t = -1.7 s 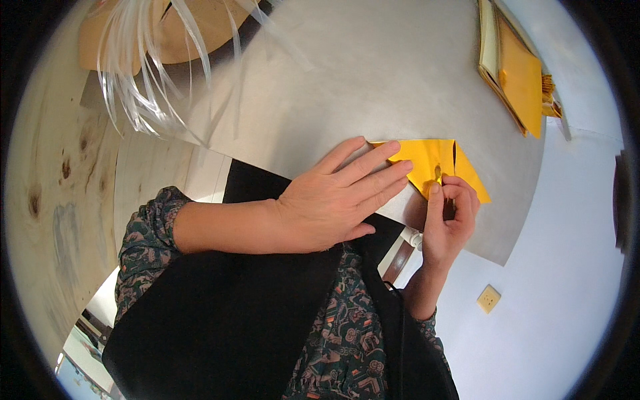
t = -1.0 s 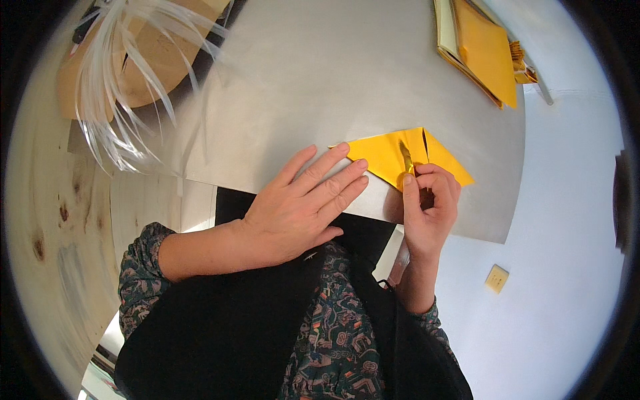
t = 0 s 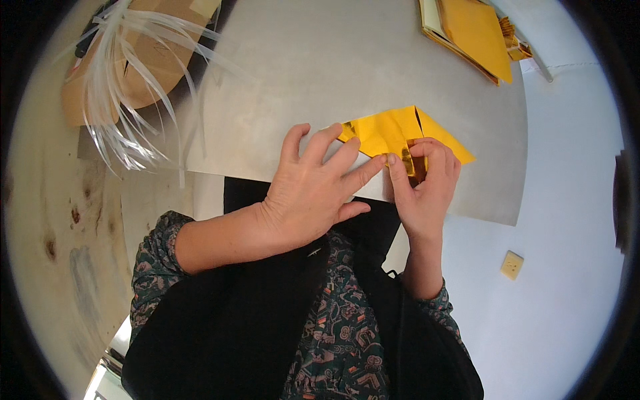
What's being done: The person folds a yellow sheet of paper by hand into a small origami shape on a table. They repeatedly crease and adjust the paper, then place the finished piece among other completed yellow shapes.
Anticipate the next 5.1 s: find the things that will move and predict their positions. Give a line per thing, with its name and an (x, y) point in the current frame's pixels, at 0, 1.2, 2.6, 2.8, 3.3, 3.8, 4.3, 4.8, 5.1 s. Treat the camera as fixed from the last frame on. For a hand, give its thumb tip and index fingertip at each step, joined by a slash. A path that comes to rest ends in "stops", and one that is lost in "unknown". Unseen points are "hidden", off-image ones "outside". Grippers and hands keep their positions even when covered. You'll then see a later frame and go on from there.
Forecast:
left hand: (359, 205)/(375, 159) (342, 193)/(357, 150) (385, 164)/(402, 121) (392, 170)/(402, 121) (395, 173)/(402, 119) (399, 173)/(406, 122) (327, 173)/(324, 122) (358, 149)/(371, 115) (358, 162)/(370, 123)
right hand: (395, 160)/(414, 153) (405, 169)/(429, 141) (390, 196)/(405, 159) (405, 202)/(413, 168) (469, 186)/(474, 158) (405, 137)/(410, 102) (406, 137)/(409, 102) (410, 161)/(415, 124) (412, 186)/(416, 162)

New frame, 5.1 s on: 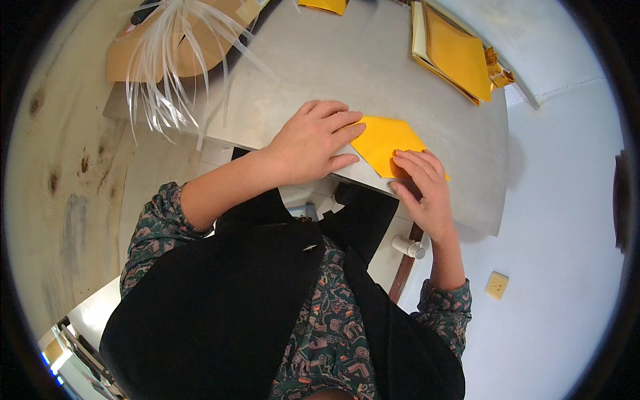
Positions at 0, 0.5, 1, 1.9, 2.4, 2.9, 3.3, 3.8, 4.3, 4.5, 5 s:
left hand: (349, 158)/(360, 125) (351, 174)/(362, 138) (359, 191)/(370, 151) (362, 194)/(371, 155) (367, 141)/(383, 138) (367, 143)/(377, 140) (367, 148)/(385, 138) (363, 148)/(386, 139) (365, 159)/(383, 140) (370, 165)/(385, 144) (377, 170)/(393, 150)
right hand: (394, 184)/(398, 161) (403, 138)/(403, 130) (400, 130)/(403, 116) (397, 130)/(405, 113) (395, 131)/(404, 114) (391, 138)/(402, 111) (388, 145)/(403, 113) (368, 201)/(380, 154) (410, 177)/(430, 140) (396, 170)/(406, 140) (402, 166)/(407, 139)

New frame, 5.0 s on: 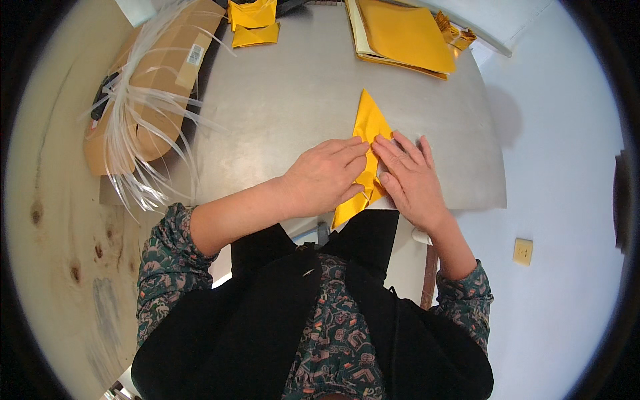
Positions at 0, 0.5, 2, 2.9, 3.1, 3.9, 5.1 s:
left hand: (357, 186)/(367, 161) (364, 211)/(379, 171) (348, 164)/(362, 144) (343, 198)/(349, 185) (353, 189)/(349, 177) (358, 181)/(356, 159) (354, 183)/(360, 156)
right hand: (381, 174)/(379, 144) (388, 149)/(381, 118) (374, 221)/(368, 191) (375, 206)/(377, 193) (376, 198)/(382, 190) (378, 190)/(387, 197) (377, 191)/(387, 198)

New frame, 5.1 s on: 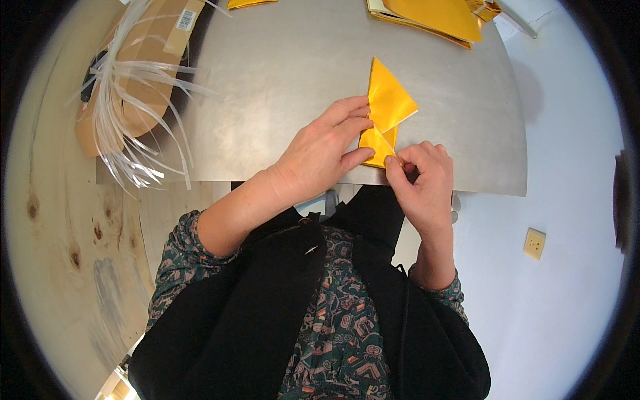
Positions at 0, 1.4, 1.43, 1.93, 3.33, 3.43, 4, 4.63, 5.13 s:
folded golden-yellow foil paper: (385, 118) (384, 123) (384, 124) (382, 123) (375, 124) (375, 124) (376, 124) (374, 151) (355, 132)
left hand: (365, 152)/(371, 121) (361, 151)/(368, 125) (361, 151)/(368, 125) (357, 152)/(364, 126) (338, 145)/(358, 127) (341, 147)/(358, 127) (354, 158)/(361, 126) (357, 191)/(362, 159) (336, 168)/(341, 156)
right hand: (391, 161)/(402, 170) (365, 206)/(376, 161) (366, 206)/(377, 162) (388, 211)/(394, 170) (387, 189)/(356, 165) (386, 189)/(354, 165) (419, 202)/(398, 176) (383, 193)/(372, 187) (383, 192)/(380, 193)

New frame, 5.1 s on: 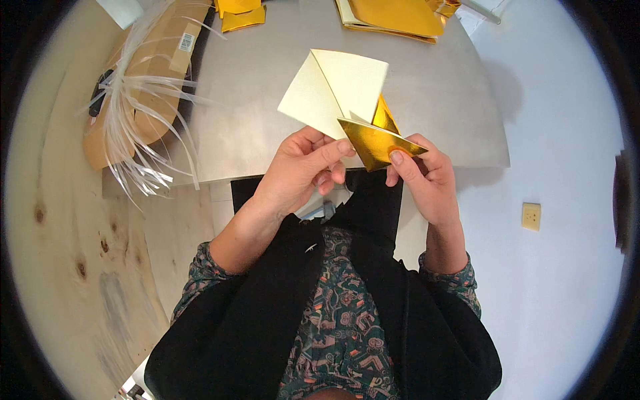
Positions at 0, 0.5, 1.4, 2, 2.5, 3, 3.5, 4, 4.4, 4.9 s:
folded golden-yellow foil paper: (355, 110) (352, 126) (325, 126) (341, 132) (333, 144) (328, 150) (326, 145) stops
left hand: (344, 144)/(346, 135) (322, 144)/(349, 138) (314, 135)/(319, 119) (324, 161)/(327, 128) (331, 159)/(339, 151) (334, 162)/(341, 159) (336, 159)/(341, 154) (336, 159)/(340, 156) (340, 157)/(342, 162) (338, 157)/(342, 156)
right hand: (389, 157)/(387, 162) (387, 169)/(379, 172) (356, 178)/(360, 169) (371, 164)/(366, 167) (359, 170)/(356, 164) (365, 164)/(363, 168) (374, 158)/(369, 170) (380, 153)/(378, 168) (407, 139)/(391, 153) (377, 154)/(379, 171)

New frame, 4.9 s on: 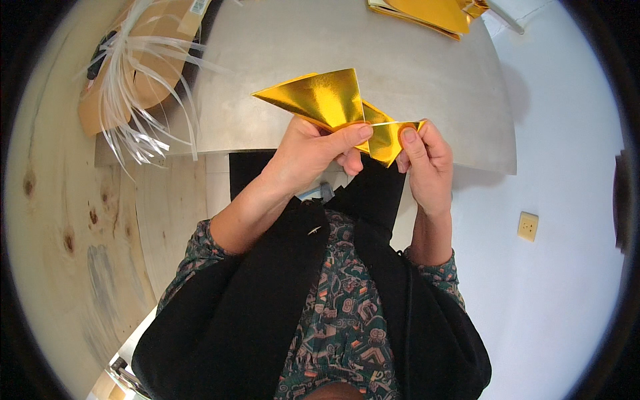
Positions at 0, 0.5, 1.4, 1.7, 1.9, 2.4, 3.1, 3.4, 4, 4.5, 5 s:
folded golden-yellow foil paper: (351, 113) (349, 107) (353, 105) (358, 114) (363, 115) (369, 119) (379, 80) (381, 84) (389, 73) (388, 75) (378, 85)
left hand: (365, 127)/(367, 127) (363, 116)/(365, 124) (366, 115)/(365, 116) (372, 126)/(371, 127) (375, 128)/(375, 129) (364, 100)/(383, 77) (374, 83)/(372, 95) (369, 84)/(370, 82) (375, 112)/(376, 104) (378, 102)/(370, 103) (375, 101)/(368, 104)
right hand: (405, 128)/(404, 146) (393, 135)/(396, 151) (391, 139)/(390, 147) (409, 128)/(405, 139) (442, 120)/(433, 133) (403, 110)/(376, 104) (414, 106)/(410, 82) (398, 120)/(397, 100) (400, 115)/(401, 103) (402, 107)/(401, 105) (397, 114)/(399, 106)

